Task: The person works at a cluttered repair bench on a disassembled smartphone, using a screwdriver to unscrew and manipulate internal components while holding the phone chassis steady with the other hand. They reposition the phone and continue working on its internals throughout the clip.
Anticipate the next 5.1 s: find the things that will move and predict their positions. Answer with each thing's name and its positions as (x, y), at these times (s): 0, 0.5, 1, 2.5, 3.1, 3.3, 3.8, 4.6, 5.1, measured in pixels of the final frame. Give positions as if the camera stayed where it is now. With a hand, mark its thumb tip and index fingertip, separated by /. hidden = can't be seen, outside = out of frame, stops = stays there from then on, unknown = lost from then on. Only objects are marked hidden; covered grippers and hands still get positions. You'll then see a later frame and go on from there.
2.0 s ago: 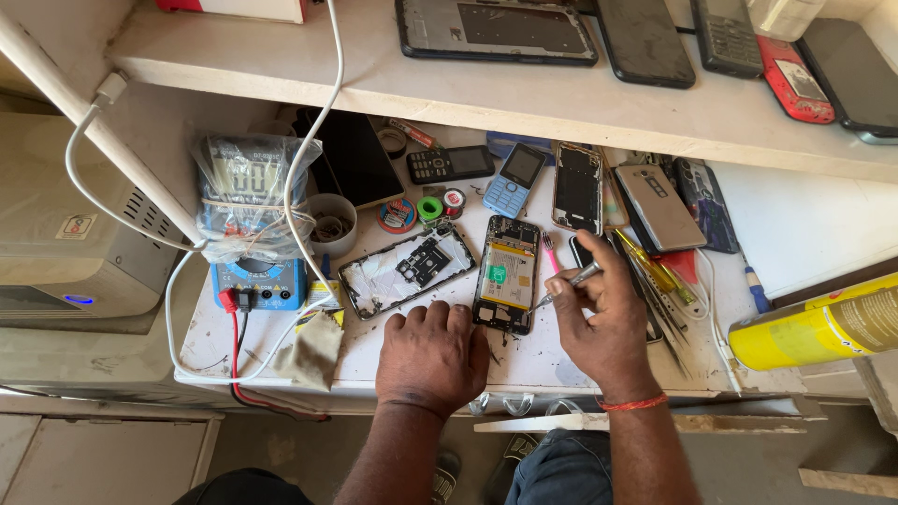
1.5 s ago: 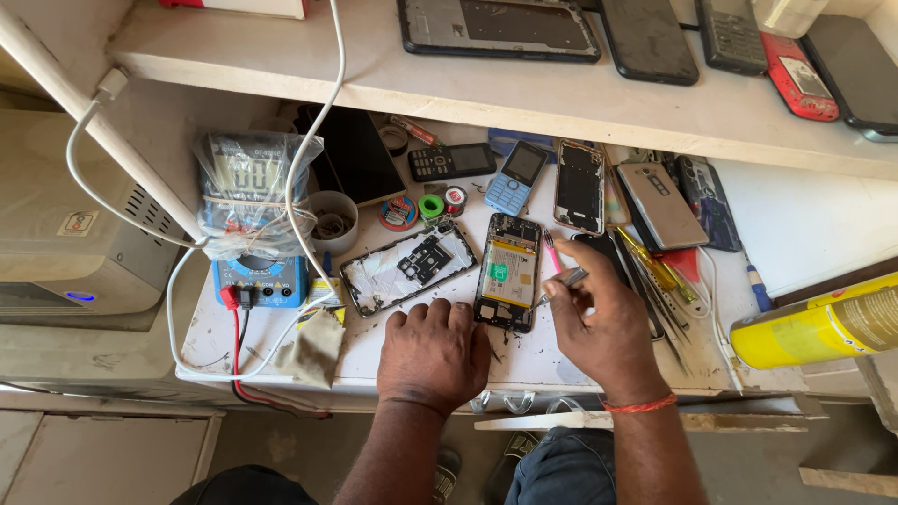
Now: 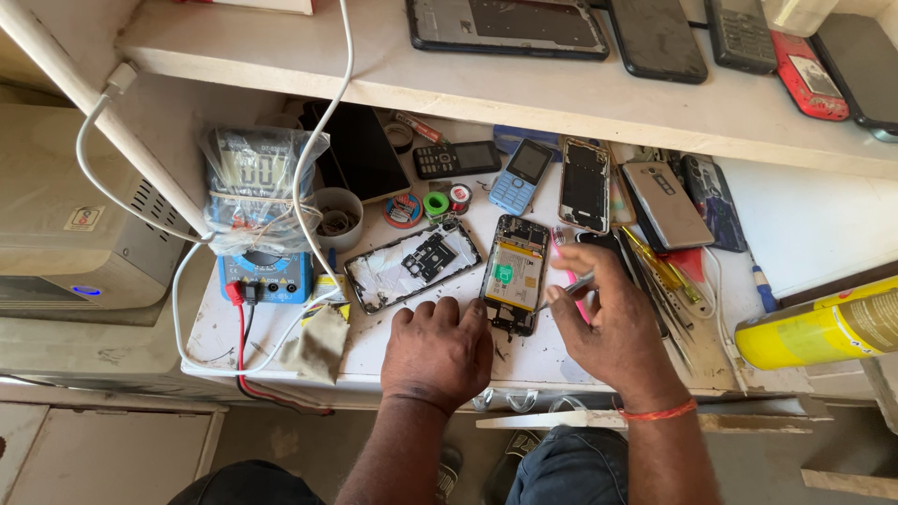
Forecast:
silver precision screwdriver: (567, 292) (568, 291) (566, 289) (584, 280) (574, 274) (547, 280) (538, 285) (537, 286) (531, 286)
left hand: (480, 331)/(476, 304) (478, 330)/(476, 304) (478, 331)/(476, 304) (481, 328)/(463, 324) stops
right hand: (549, 292)/(565, 252) (544, 283)/(574, 269) (546, 287)/(570, 259) (569, 277)/(604, 242) (565, 268)/(597, 242) (538, 276)/(566, 248) (530, 278)/(555, 251) (528, 278)/(553, 250) (521, 282)/(548, 249)

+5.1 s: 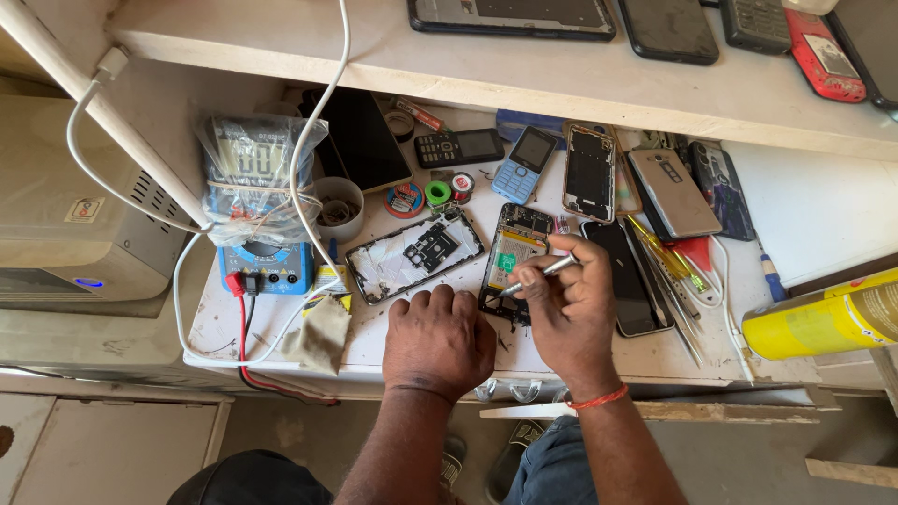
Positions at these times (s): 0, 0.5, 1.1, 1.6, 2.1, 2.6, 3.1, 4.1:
right hand: (525, 272)/(552, 239) (510, 280)/(535, 242) (504, 281)/(528, 245) (510, 281)/(532, 243) (520, 285)/(537, 242) (524, 276)/(547, 242) (520, 276)/(542, 244) (504, 283)/(523, 247)

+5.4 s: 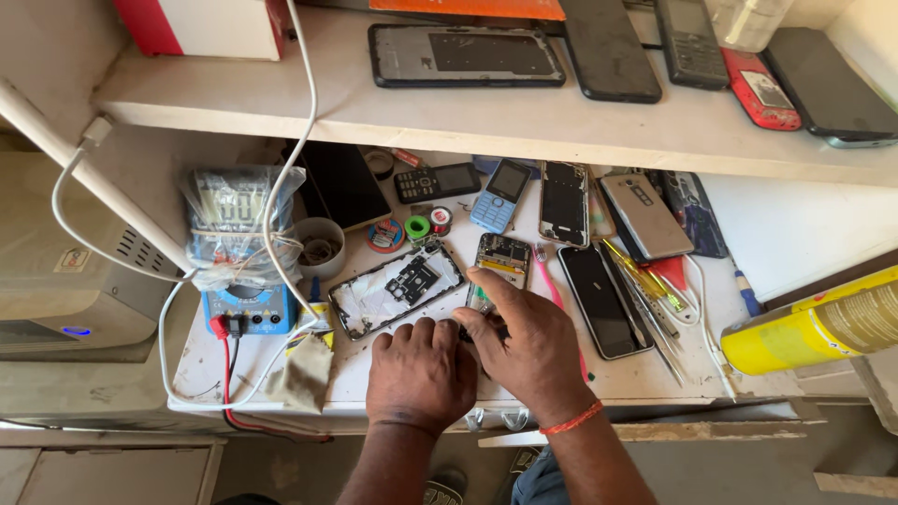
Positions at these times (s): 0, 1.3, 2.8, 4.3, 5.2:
silver precision screwdriver: (485, 311) (475, 315) (477, 314) (491, 312) (583, 293)
opened smartphone with yellow-edged battery: (497, 278) (498, 279) (506, 283) (503, 287) (505, 294)
left hand: (459, 352)/(447, 342) (460, 352)/(448, 338) (462, 350)/(453, 344) (463, 348)/(451, 341) (473, 350)/(470, 319)
right hand: (460, 313)/(473, 268) (455, 317)/(460, 280) (471, 320)/(467, 280) (481, 316)/(491, 266) (569, 290)/(607, 245)

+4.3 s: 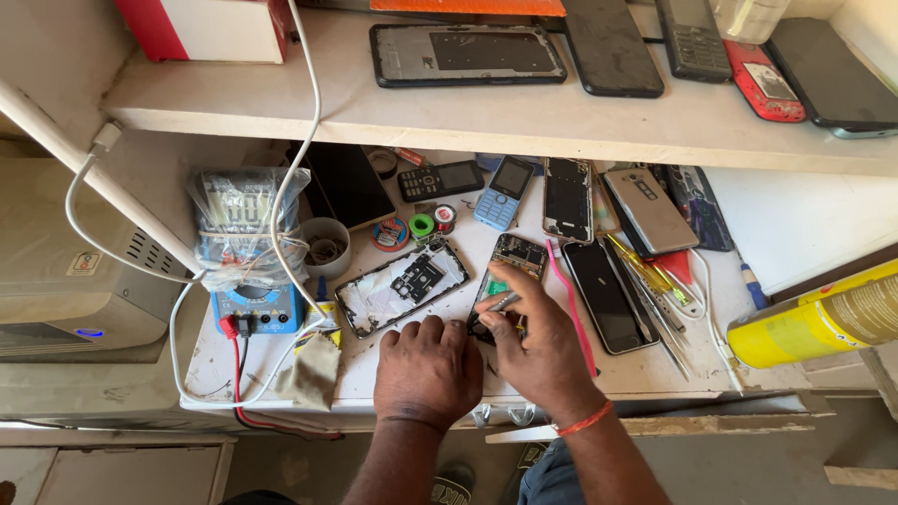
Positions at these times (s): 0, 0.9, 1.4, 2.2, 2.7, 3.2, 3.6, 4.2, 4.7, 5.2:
silver precision screwdriver: (495, 309) (587, 289) (577, 293) (582, 288) (574, 298) (566, 307) (560, 308) stops
left hand: (469, 345)/(457, 338) (478, 347)/(475, 316) (480, 343)/(468, 317) (478, 345)/(456, 328) (479, 346)/(456, 350) stops
right hand: (486, 313)/(495, 263) (574, 286)/(611, 240) (563, 291)/(598, 242) (567, 287)/(606, 239) (567, 299)/(591, 246) (562, 312)/(575, 255) (552, 314)/(566, 257) (553, 312)/(568, 256) (553, 312)/(569, 255) (550, 315)/(561, 252)

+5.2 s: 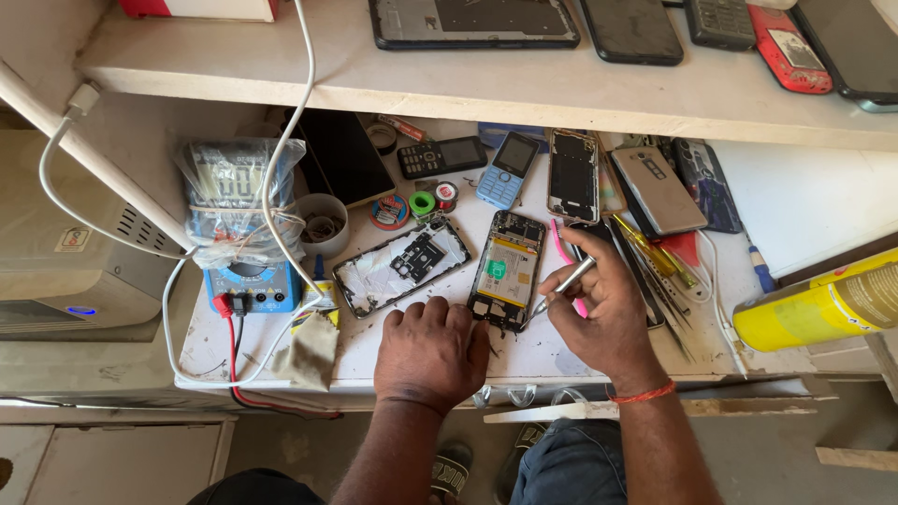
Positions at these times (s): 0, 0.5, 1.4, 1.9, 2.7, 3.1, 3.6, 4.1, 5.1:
silver precision screwdriver: (561, 288) (554, 292) (557, 299) (554, 305) (555, 312) (555, 309) (545, 307) (554, 308) (554, 307)
left hand: (481, 328)/(459, 330) (481, 327)/(460, 331) (480, 328)/(470, 302) (481, 328)/(470, 308) (479, 327)/(467, 311) (479, 328)/(465, 315) (481, 328)/(468, 310) (480, 329)/(468, 318) (481, 328)/(467, 323)
right hand: (552, 298)/(565, 233) (539, 303)/(547, 238) (528, 307)/(546, 265) (533, 306)/(534, 287) (532, 314)/(543, 285) (530, 313)/(558, 282) (528, 315)/(542, 292) (534, 310)/(546, 280) (532, 312)/(554, 294)

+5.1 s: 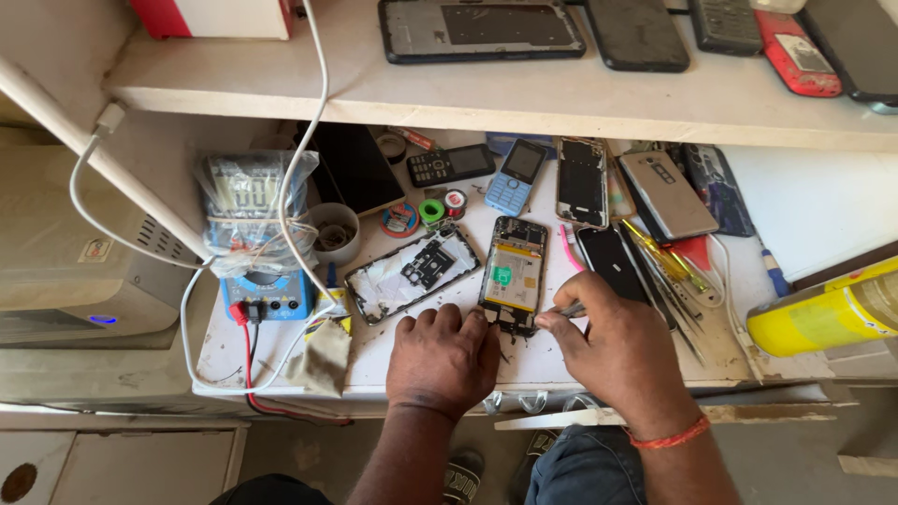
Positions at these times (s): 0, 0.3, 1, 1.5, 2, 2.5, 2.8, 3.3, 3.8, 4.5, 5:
silver precision screwdriver: (564, 313) (564, 311) (613, 287) (605, 289) (599, 288) (582, 288) (581, 288) (577, 283) (591, 286) stops
opened smartphone with yellow-edged battery: (512, 275) (513, 274) (518, 274) (528, 270) (525, 279) (539, 281) stops
small black motherboard cover: (428, 265) (428, 265) (428, 265) (428, 265) (428, 265) (428, 265) (431, 259) (438, 266) (489, 242) (513, 249) (509, 271)
left hand: (492, 333)/(477, 329) (492, 333)/(477, 326) (486, 336)/(467, 322) (483, 338)/(462, 317) (486, 331)/(466, 315) (457, 294)/(447, 282) (447, 289)/(421, 240) (441, 299)/(426, 253) (485, 270)/(483, 234) (491, 272)/(501, 243) (495, 294)/(515, 261)
right hand: (542, 318)/(564, 299) (546, 320)/(562, 298) (596, 280)/(625, 252) (590, 284)/(620, 260) (587, 283)/(603, 284) (569, 285)/(587, 295) (568, 284)/(585, 293) (565, 282)/(581, 289) (586, 283)/(600, 288) stops

